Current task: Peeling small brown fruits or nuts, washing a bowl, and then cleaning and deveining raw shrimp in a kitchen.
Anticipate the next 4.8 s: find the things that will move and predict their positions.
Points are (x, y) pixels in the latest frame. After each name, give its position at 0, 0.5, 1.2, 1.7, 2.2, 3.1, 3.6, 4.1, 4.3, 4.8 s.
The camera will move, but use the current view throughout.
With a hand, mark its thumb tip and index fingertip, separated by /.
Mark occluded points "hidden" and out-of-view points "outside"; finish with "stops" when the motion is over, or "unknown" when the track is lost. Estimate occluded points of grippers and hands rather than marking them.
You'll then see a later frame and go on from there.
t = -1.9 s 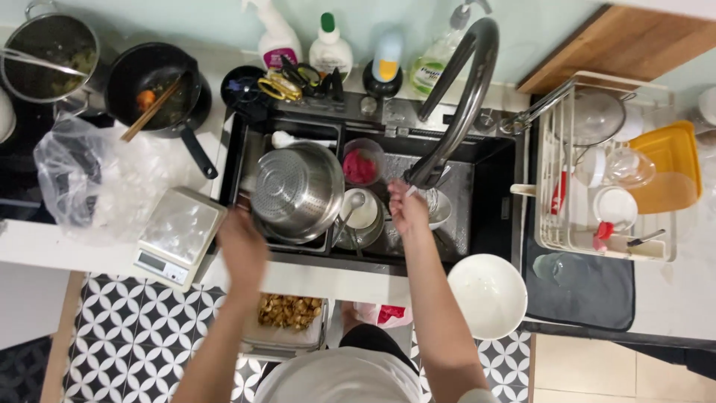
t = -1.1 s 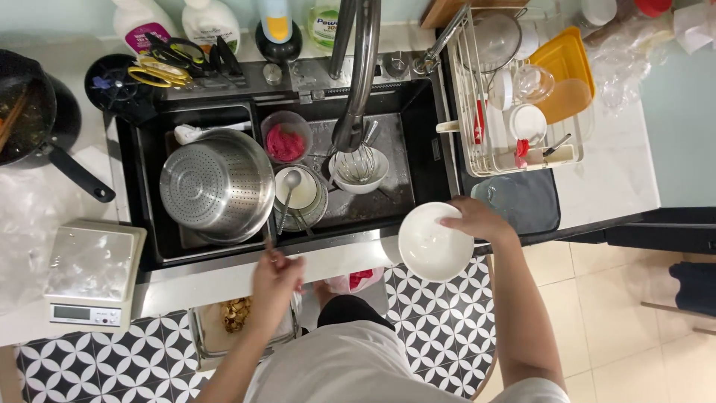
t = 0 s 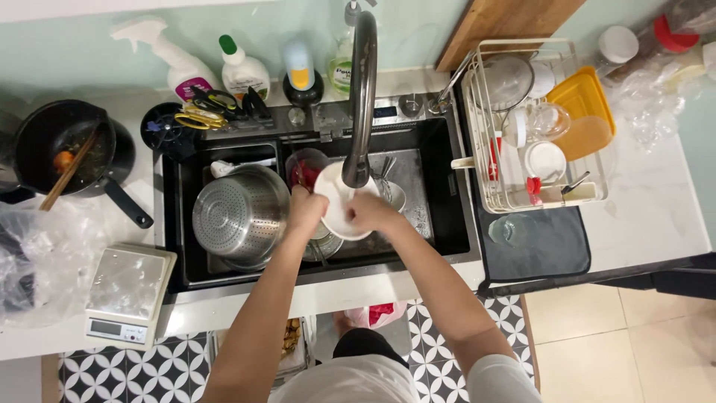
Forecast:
plain white bowl: (345, 201) (370, 202) (367, 199) (345, 203) (294, 177) (414, 205) (385, 219) (28, 298) outside outside
knife with wooden handle: (302, 174) hidden hidden (296, 181) (306, 147) (280, 175) (115, 259) outside outside outside
clear plastic bag: (47, 255) (47, 255) (47, 255) (47, 255) (47, 255) (47, 255) (47, 255) (47, 255) (47, 255) outside
left hand: (325, 205)/(326, 200) (344, 203)/(345, 189) (335, 175)/(336, 189) (323, 213)/(314, 203) (282, 203)/(269, 188) (296, 193)/(302, 193) (268, 254)/(270, 249) outside outside outside
right hand: (352, 221)/(349, 217) (394, 210)/(402, 199) (397, 209)/(398, 174) (350, 179)/(354, 156) (347, 183)/(350, 176) (434, 205)/(434, 196) (388, 247)/(390, 242) (13, 341)/outside (2, 322)/outside (91, 292)/(74, 295)

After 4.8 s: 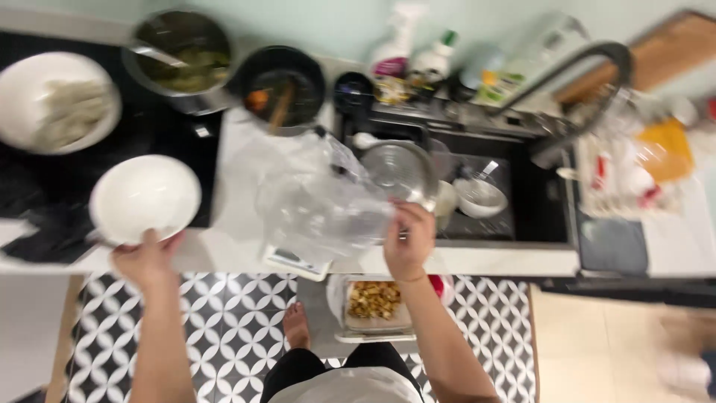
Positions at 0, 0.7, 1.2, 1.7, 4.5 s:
plain white bowl: (145, 201) (132, 255) stops
knife with wooden handle: (95, 238) (481, 172) (457, 242) (424, 337) hidden
clear plastic bag: (327, 204) (456, 189) (484, 224) (436, 296) hidden
left hand: (152, 229)/(133, 231) (491, 213)/(472, 192) (473, 228)/(464, 219) (494, 357)/(443, 343) unknown
right hand: (396, 215)/(398, 212) (497, 213)/(492, 210) (506, 263)/(552, 227) (450, 296)/(434, 295) outside

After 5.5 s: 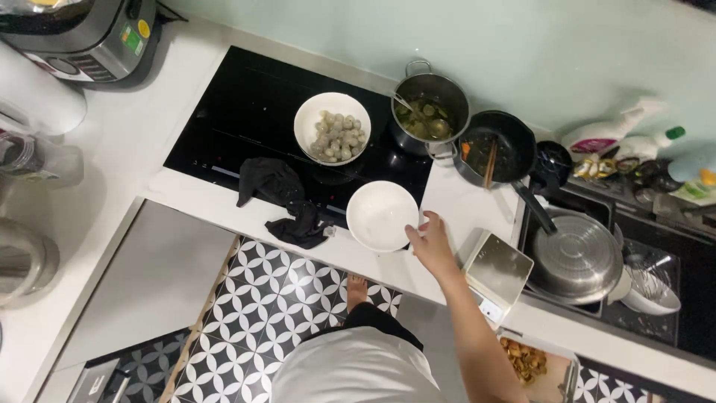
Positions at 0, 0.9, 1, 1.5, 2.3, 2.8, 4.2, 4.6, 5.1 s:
plain white bowl: (383, 216) (418, 205) (418, 205) (393, 198) (432, 139) (467, 245) (464, 184) stops
knife with wooden handle: hidden (366, 127) (363, 114) (376, 156) (398, 97) (393, 136) (407, 148) stops
white bowl of peeled fruit: (332, 129) (436, 126) (432, 132) (439, 140) (400, 185) stops
dark cloth: (282, 199) (381, 167) (375, 144) (381, 112) stops
left hand: (168, 233)/(150, 224) (377, 157)/(366, 148) (373, 140)/(359, 135) (375, 186)/(366, 174) (401, 139)/(397, 128) (394, 159)/(381, 156) (407, 150)/(417, 144) (408, 152)/(421, 142) (409, 143)/(419, 142)
right hand: (413, 236)/(419, 222) (446, 169)/(450, 167) (445, 174)/(450, 171) (445, 179)/(448, 165) (450, 203)/(458, 195) (465, 267)/(480, 266) (425, 157)/(427, 149) (420, 158)/(427, 144) (422, 149)/(429, 137)

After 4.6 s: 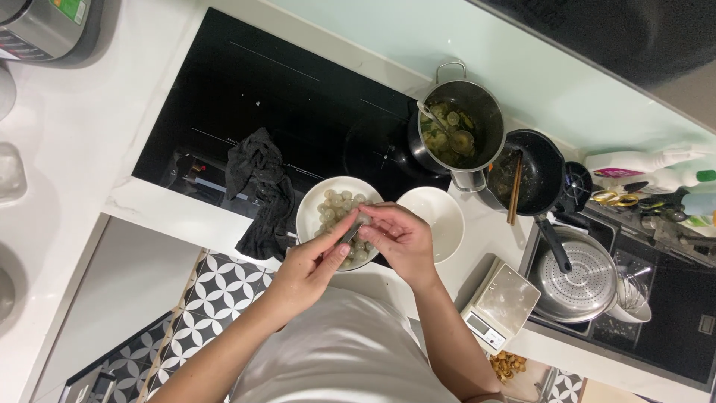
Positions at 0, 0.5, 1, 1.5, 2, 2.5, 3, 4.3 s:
knife with wooden handle: (342, 238) (338, 237) (341, 237) (340, 232) (350, 229) (349, 231) (356, 226) (313, 273)
small pale peeled fruit: (364, 219) (362, 213) (363, 218) (364, 210) (366, 214) (371, 210) (371, 218) (347, 220)
left hand: (348, 251)/(354, 213) (341, 237)/(350, 209) (346, 247)/(355, 211) (345, 235)/(353, 201) (351, 240)/(356, 204) (351, 238)/(354, 200) (354, 236)/(362, 205) (337, 236)/(339, 208)
right hand: (363, 232)/(363, 207) (360, 224)/(361, 202) (361, 228)/(361, 206) (363, 217)/(368, 199) (365, 219)/(363, 204) (367, 216)/(365, 197) (366, 220)/(367, 204) (357, 210)/(350, 211)

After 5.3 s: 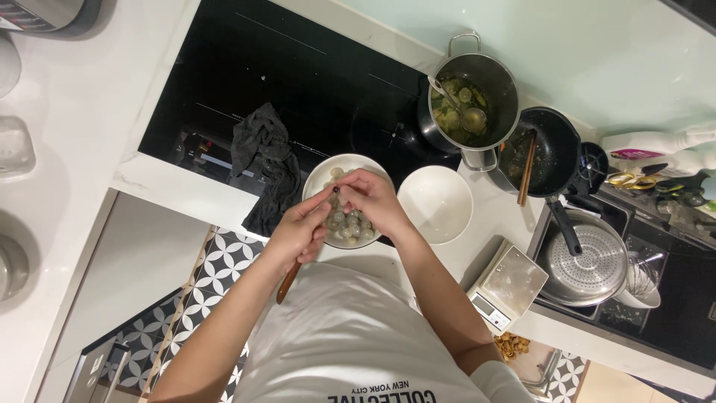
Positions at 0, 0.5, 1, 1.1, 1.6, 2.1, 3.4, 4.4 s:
knife with wooden handle: (302, 255) (290, 251) (294, 256) (306, 232) (335, 216) (348, 201) (346, 205) (337, 215)
small pale peeled fruit: (340, 194) (422, 193) (435, 206) stops
small pale peeled fruit: hidden hidden hidden (344, 193) (350, 193) (355, 189) (363, 182) (363, 181)
left hand: (327, 206)/(332, 187) (310, 201)/(317, 194) (317, 204)/(328, 205) (320, 208)/(328, 202) (338, 222)/(341, 189) (347, 215)/(351, 178) (348, 214)/(353, 182) (345, 205)/(356, 177)
right hand: (341, 189)/(339, 186) (410, 196)/(411, 186) (345, 210)/(336, 192) (343, 202)/(336, 187) (354, 202)/(350, 183) (357, 196)/(358, 181) (367, 194)/(364, 171) (366, 188)/(366, 171)

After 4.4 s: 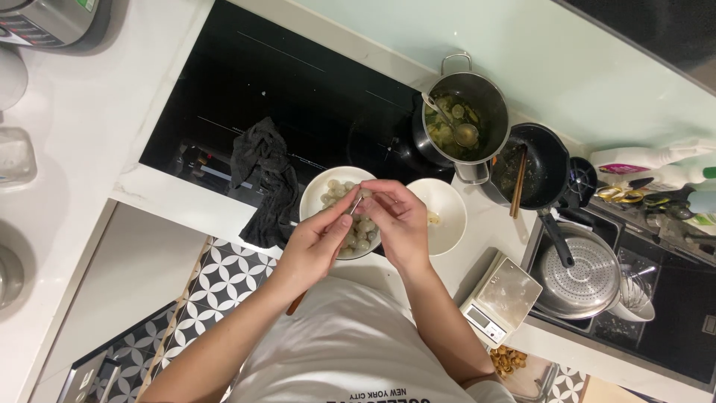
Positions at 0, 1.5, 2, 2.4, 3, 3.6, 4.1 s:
knife with wooden handle: (339, 227) (352, 219) (311, 256) (336, 214) (331, 214) (327, 215) (321, 215)
small pale peeled fruit: (365, 195) (371, 203) (358, 199) (347, 211) (355, 222) (357, 207) (428, 205)
left hand: (347, 218)/(357, 191) (352, 227)/(362, 196) (335, 217)/(350, 192) (329, 236)/(344, 203) (337, 237)/(352, 206) (330, 222)/(330, 203) (325, 216)/(324, 208)
right hand: (368, 201)/(368, 185) (367, 209)/(362, 186) (361, 204)/(360, 185) (352, 214)/(348, 202) (360, 221)/(353, 212) (357, 212)/(354, 199) (377, 197)/(377, 188)

